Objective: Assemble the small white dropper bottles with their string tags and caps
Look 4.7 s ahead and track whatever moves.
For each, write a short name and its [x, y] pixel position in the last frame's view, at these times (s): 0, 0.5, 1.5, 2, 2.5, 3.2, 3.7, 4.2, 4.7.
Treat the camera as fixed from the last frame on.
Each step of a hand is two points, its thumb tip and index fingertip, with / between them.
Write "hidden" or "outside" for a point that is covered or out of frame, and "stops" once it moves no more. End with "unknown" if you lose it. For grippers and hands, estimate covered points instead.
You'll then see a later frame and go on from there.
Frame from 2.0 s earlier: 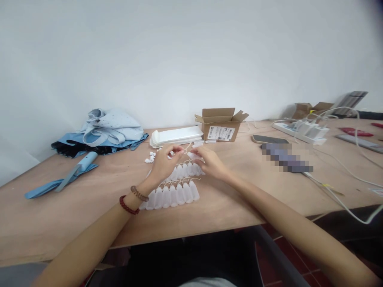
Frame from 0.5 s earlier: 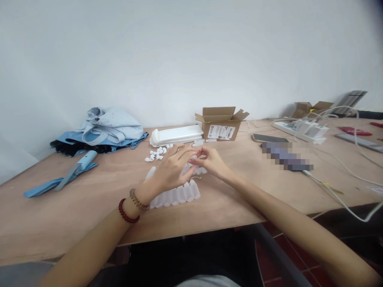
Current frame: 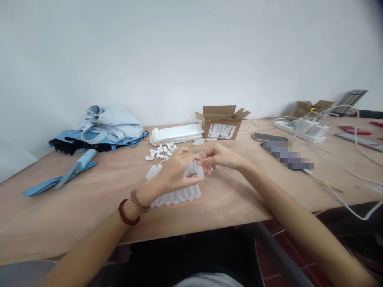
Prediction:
small translucent dropper bottle: [199, 171] [203, 187] stops
small translucent dropper bottle: [199, 142] [199, 142] [199, 142] [199, 142] [197, 142] [194, 148] [190, 151] stops
left hand: [201, 179]/[202, 165] [204, 196]/[202, 185] [193, 170]/[188, 167] [172, 150]/[175, 152] [174, 153]/[178, 156] [184, 146]/[186, 145] [184, 148]/[185, 147] [186, 150]/[184, 145] [187, 150]/[186, 147]
right hand: [198, 166]/[201, 169] [208, 192]/[214, 193] [203, 177]/[209, 180] [204, 142]/[199, 141] [199, 145]/[198, 143] [193, 153]/[193, 149] [189, 157]/[187, 154] [189, 160]/[186, 158] [189, 161]/[188, 151]

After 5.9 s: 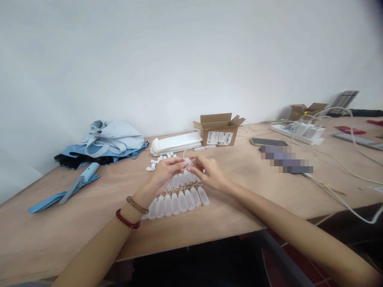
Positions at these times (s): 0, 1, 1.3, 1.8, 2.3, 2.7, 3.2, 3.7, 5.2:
small translucent dropper bottle: [189, 163] [195, 165] [204, 180] [211, 196] stops
small translucent dropper bottle: [210, 147] [210, 147] [210, 147] [210, 147] [210, 147] [210, 147] [210, 147] [211, 146] [189, 158]
white dropper tip with string: [186, 159] hidden hidden hidden hidden [206, 187] stops
left hand: [188, 163]/[189, 162] [199, 180]/[198, 164] [207, 188]/[203, 170] [216, 207]/[212, 188] [213, 199]/[209, 182] [178, 166]/[180, 166] [169, 160]/[172, 162] [179, 158]/[180, 156] [184, 154]/[182, 154]
right hand: [189, 169]/[187, 161] [192, 168]/[191, 169] [203, 175]/[207, 183] [211, 194]/[216, 197] [209, 180]/[214, 186] [211, 152]/[208, 153] [216, 150]/[211, 146] [215, 149]/[211, 147] [192, 161]/[192, 159]

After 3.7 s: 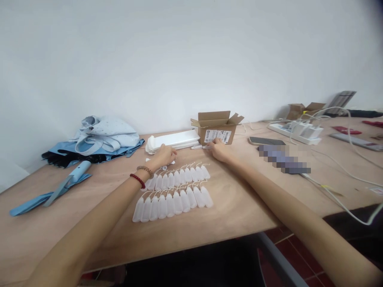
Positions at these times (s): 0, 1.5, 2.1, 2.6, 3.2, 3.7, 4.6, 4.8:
small translucent dropper bottle: [208, 146] [184, 158] [184, 162] [186, 160] [188, 159] [202, 173] [213, 195] [212, 195]
white dropper tip with string: hidden [177, 152] [180, 156] [182, 155] [188, 152] hidden hidden [208, 186]
left hand: [175, 157]/[176, 155] [180, 153]/[177, 153] [181, 156]/[181, 159] [183, 159]/[184, 158] [190, 166]/[189, 154] [209, 181]/[206, 164] [210, 188]/[204, 175] [181, 160]/[179, 161]
right hand: [213, 148]/[209, 146] [188, 161]/[188, 159] [187, 165]/[186, 162] [189, 164]/[185, 157] [190, 160]/[184, 154] [208, 172]/[203, 177] [214, 181]/[217, 189] [202, 158]/[204, 164]

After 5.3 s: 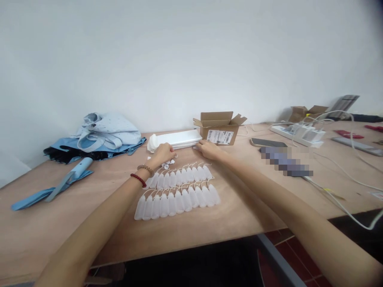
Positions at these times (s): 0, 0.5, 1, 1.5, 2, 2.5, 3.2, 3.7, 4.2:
small translucent dropper bottle: [196, 147] [197, 147] [183, 157] [185, 155] [196, 147] [208, 146] [191, 150] [186, 155] [187, 156]
left hand: [175, 155]/[173, 156] [179, 152]/[178, 154] [177, 155]/[178, 155] [179, 157]/[185, 151] [177, 156]/[181, 154] [187, 156]/[191, 159] [186, 151]/[188, 150] [185, 153]/[184, 158] [185, 158]/[184, 159]
right hand: [199, 149]/[197, 149] [201, 151]/[197, 147] [188, 163]/[181, 154] [189, 162]/[182, 149] [196, 153]/[195, 143] [209, 149]/[207, 142] [199, 154]/[189, 150] [195, 157]/[185, 153] [199, 157]/[186, 155]

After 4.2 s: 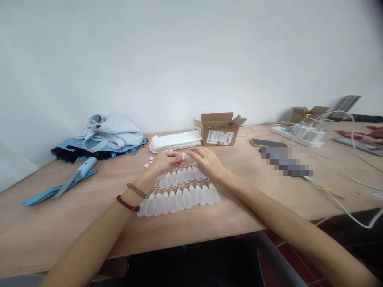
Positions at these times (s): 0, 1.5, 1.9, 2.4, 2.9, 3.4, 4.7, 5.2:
small translucent dropper bottle: [188, 155] [191, 155] [191, 154] [189, 155] [190, 154] [189, 158] [208, 150] [208, 149]
small white bottle cap: [183, 156] [185, 155] [185, 154] [183, 155] [184, 154] hidden [204, 148] [204, 148]
left hand: [186, 157]/[185, 158] [189, 156]/[188, 162] [189, 153]/[189, 163] [188, 152]/[188, 163] [187, 153]/[186, 161] [188, 158]/[184, 166] [176, 161]/[175, 163] [177, 160]/[176, 161]
right hand: [199, 157]/[187, 154] [196, 154]/[190, 153] [196, 153]/[192, 152] [194, 154]/[191, 154] [192, 156]/[190, 154] [191, 159]/[186, 158] [213, 152]/[209, 147] [210, 154]/[211, 158]

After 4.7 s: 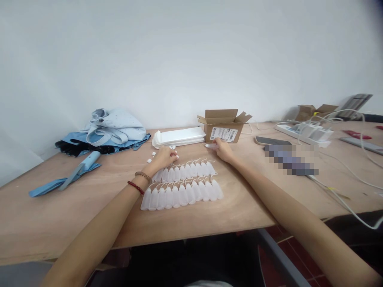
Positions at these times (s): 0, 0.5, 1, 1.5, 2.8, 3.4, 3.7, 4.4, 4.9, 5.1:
small translucent dropper bottle: [211, 168] [211, 168] [211, 167] [198, 150] [196, 153] [196, 154] [196, 154] [194, 154] stops
small white bottle cap: hidden [178, 155] [179, 153] [184, 149] [189, 153] [189, 154] [189, 154] [189, 155] [187, 153] [187, 152]
left hand: [178, 157]/[177, 159] [180, 156]/[179, 157] [180, 154]/[181, 154] [187, 150]/[185, 150] [191, 154]/[192, 155] [194, 155]/[194, 155] [194, 156]/[193, 159] [191, 151]/[191, 160] [192, 153]/[190, 156] [191, 153]/[190, 156]
right hand: [215, 149]/[212, 144] [214, 151]/[214, 155] [211, 165]/[219, 170] [198, 154]/[198, 154] [198, 146]/[200, 152] [197, 146]/[198, 153] [198, 146]/[198, 153] [197, 146]/[199, 155] [197, 147]/[196, 155] [197, 148]/[194, 152]

